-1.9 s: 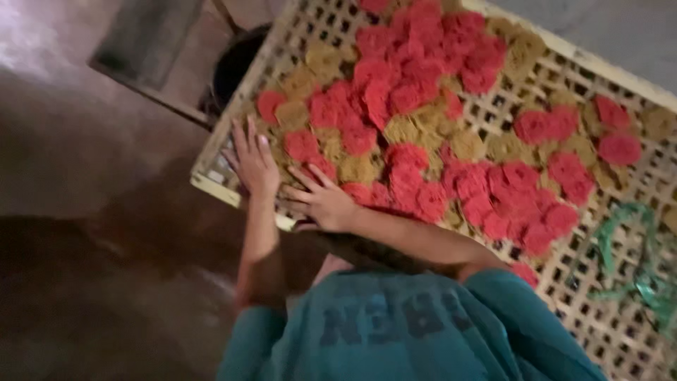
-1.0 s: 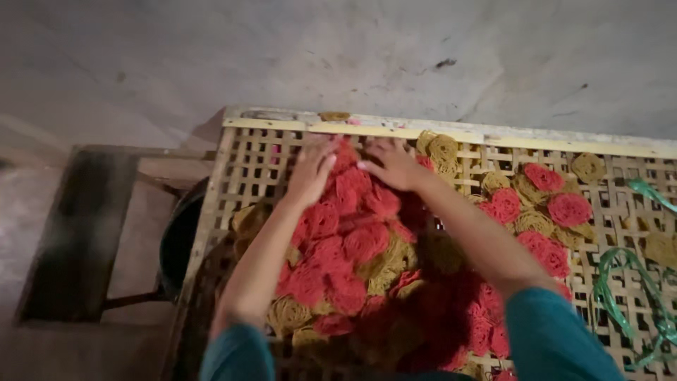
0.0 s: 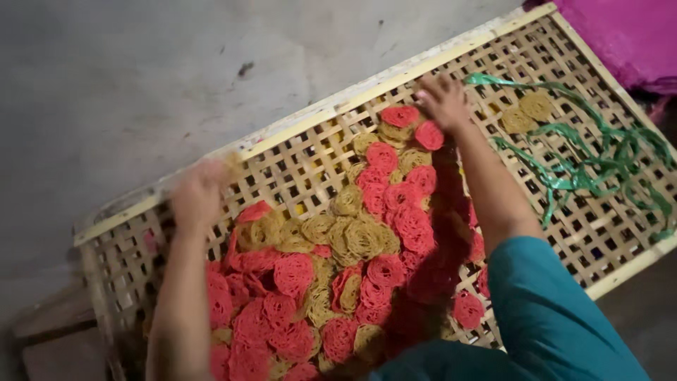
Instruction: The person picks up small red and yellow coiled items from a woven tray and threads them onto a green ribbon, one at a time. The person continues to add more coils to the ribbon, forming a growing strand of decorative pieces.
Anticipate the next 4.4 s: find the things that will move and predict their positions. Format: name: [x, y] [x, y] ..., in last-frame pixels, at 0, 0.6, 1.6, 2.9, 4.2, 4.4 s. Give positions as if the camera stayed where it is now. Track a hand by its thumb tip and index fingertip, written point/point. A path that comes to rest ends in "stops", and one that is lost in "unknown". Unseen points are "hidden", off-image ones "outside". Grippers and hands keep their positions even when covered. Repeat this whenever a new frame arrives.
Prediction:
wide green ribbon: [540, 87] [540, 87] [540, 87] [540, 87] [525, 87] [508, 92]
tangled green ribbon: [561, 169] [561, 169] [561, 169] [449, 203] [481, 175] [481, 175]
pile of red and yellow coils: [338, 265] [381, 257] [307, 288] [380, 222] stops
left hand: [215, 170]/[219, 167] [249, 244]/[261, 220] [275, 337]/[239, 326] [406, 255]/[411, 227] [514, 60]/[496, 82] [511, 69]/[495, 89]
right hand: [410, 94]/[414, 79] [456, 115]/[477, 70] [387, 260]/[377, 204] [415, 253]/[416, 248] [535, 55]/[527, 57] [527, 67]/[514, 71]

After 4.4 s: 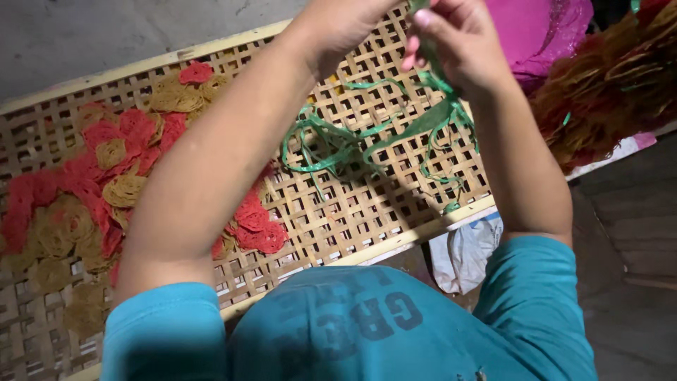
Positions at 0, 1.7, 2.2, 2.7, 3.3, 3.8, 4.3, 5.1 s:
wide green ribbon: [428, 53] [214, 126] [287, 133] [372, 22] [413, 60] stops
tangled green ribbon: [323, 146] [323, 146] [323, 146] [323, 146] [323, 146] [375, 123] [406, 49] [409, 68]
left hand: [412, 15]/[398, 38] [58, 46]/[83, 41] [234, 68]/[251, 70] outside [404, 104]/[406, 80] [359, 108]/[352, 115] [342, 32]/[331, 25] [405, 109]/[362, 57]
right hand: [421, 14]/[412, 18] [349, 201]/[348, 205] [413, 191]/[421, 185] [420, 129]/[420, 117] [417, 94]/[418, 86] [402, 105]/[411, 61] [476, 60]/[469, 85] [426, 90]/[419, 107]

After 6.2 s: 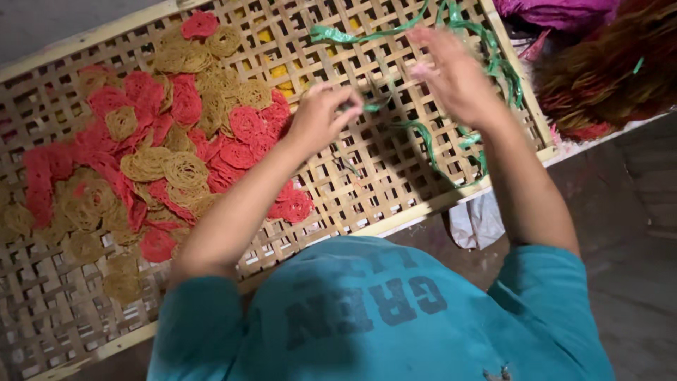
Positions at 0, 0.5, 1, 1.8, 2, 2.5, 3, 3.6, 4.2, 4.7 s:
thin green ribbon: [365, 109] [339, 81] [364, 114] [380, 137] [376, 134] [339, 131] [335, 135] [354, 136] [345, 115] [320, 125]
yellow coil: hidden hidden hidden hidden hidden [303, 150] [296, 164] [305, 163] [310, 167] [303, 162]
left hand: [361, 109]/[357, 109] [357, 75]/[361, 82] [309, 182]/[313, 176] [284, 138]/[298, 118] [291, 122]/[306, 109] [290, 152]/[289, 138] [289, 172]/[283, 154] [303, 178]/[299, 159] [311, 176]/[304, 158] [304, 167]/[300, 150]
right hand: [416, 70]/[416, 40] [365, 55]/[358, 54] unknown

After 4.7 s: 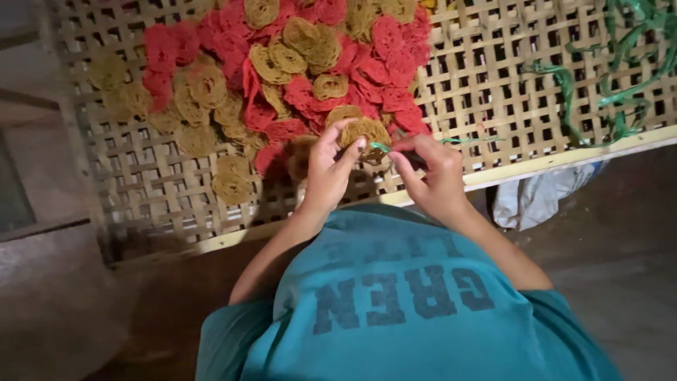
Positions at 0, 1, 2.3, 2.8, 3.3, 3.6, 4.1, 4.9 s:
thin green ribbon: [442, 141] [460, 144] [471, 123] [486, 117] [489, 115] [490, 115] [488, 116] [459, 152]
yellow coil: [365, 139] [378, 130] [413, 115] [427, 111] stops
yellow coil: [344, 116] [344, 116] [287, 137] [361, 121] [375, 125] [376, 124] [380, 145] [398, 136]
yellow coil: [330, 87] [330, 87] [330, 87] [330, 87] [330, 87] [330, 87] [330, 87] [274, 110]
left hand: [362, 141]/[361, 120] [371, 143]/[374, 113] [309, 138]/[293, 117] [347, 124]/[344, 122] [365, 130]/[359, 127] [363, 129]/[357, 127] [372, 140]/[377, 134] [267, 114]/[276, 98]
right hand: [394, 152]/[398, 148] [387, 148]/[391, 144] [411, 131]/[405, 134] [383, 140]/[384, 102] [386, 136]/[397, 95] [385, 134]/[398, 95] [388, 143]/[387, 125] [401, 123]/[394, 121]

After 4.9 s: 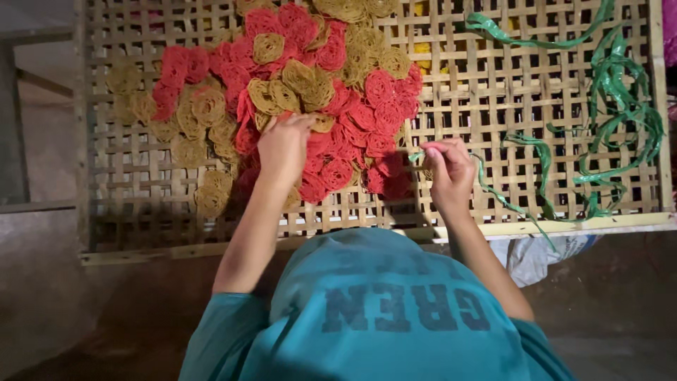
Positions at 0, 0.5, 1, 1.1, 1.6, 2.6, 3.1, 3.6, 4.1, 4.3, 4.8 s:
thin green ribbon: [484, 186] [491, 171] [494, 174] [494, 173] [496, 174] [483, 188] [488, 173] [493, 177] stops
yellow coil: [318, 123] [393, 136] [399, 137] [399, 137] [407, 158] [424, 163] hidden hidden hidden hidden hidden
yellow coil: [299, 77] [299, 77] [299, 77] [299, 77] [299, 77] [288, 76] [383, 124] [401, 142] [404, 145] [404, 144] [411, 145]
left hand: [307, 127]/[318, 113] [376, 142]/[375, 135] [383, 143]/[382, 134] [384, 143]/[384, 135] [398, 160]/[406, 147] [294, 69]/[291, 51] [375, 134]/[377, 115] [396, 151]/[393, 132] [398, 154]/[395, 135] [400, 154]/[399, 135] [396, 158]/[401, 141]
right hand: [432, 152]/[425, 149] [420, 153]/[423, 150] [418, 156]/[424, 151] [419, 155]/[424, 150] [423, 164]/[419, 137] [431, 144]/[430, 146] [413, 153]/[417, 148] stops

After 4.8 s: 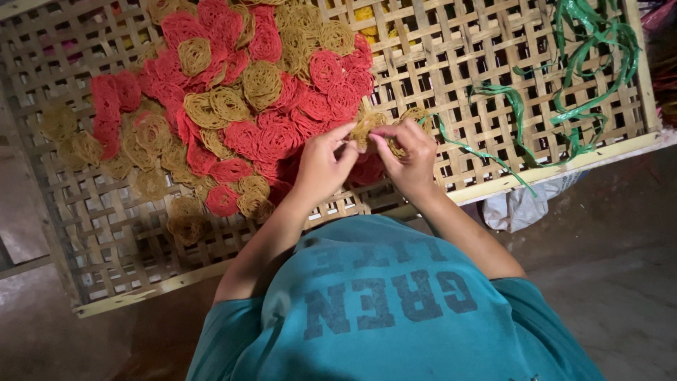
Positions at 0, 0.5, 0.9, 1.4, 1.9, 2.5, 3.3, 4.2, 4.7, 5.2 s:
thin green ribbon: [457, 144] [466, 152] [454, 157] [446, 159] [445, 147] [449, 144] [455, 143] [445, 155] [444, 162] [455, 162]
yellow coil: [366, 128] [384, 138] [396, 143] [386, 154] hidden hidden hidden hidden hidden hidden
yellow coil: [227, 104] [227, 104] [227, 104] [211, 108] [274, 107] [282, 126] [353, 122] [385, 139] [384, 144] [389, 147]
left hand: [355, 144]/[357, 124] [372, 130]/[375, 129] [383, 127]/[386, 126] [207, 115]/[182, 108] [259, 103]/[249, 84] [280, 125]/[273, 109] [341, 123]/[342, 107] [377, 139]/[384, 113] [375, 123]/[376, 113] [227, 87]/[239, 73]
right hand: [375, 136]/[378, 129] [397, 139]/[396, 124] [410, 140]/[403, 125] [385, 130]/[382, 128] [370, 136]/[370, 135] [363, 141]/[363, 138] [370, 136]/[371, 132] [393, 147]/[387, 139] [404, 155]/[391, 141] [401, 132]/[398, 129]

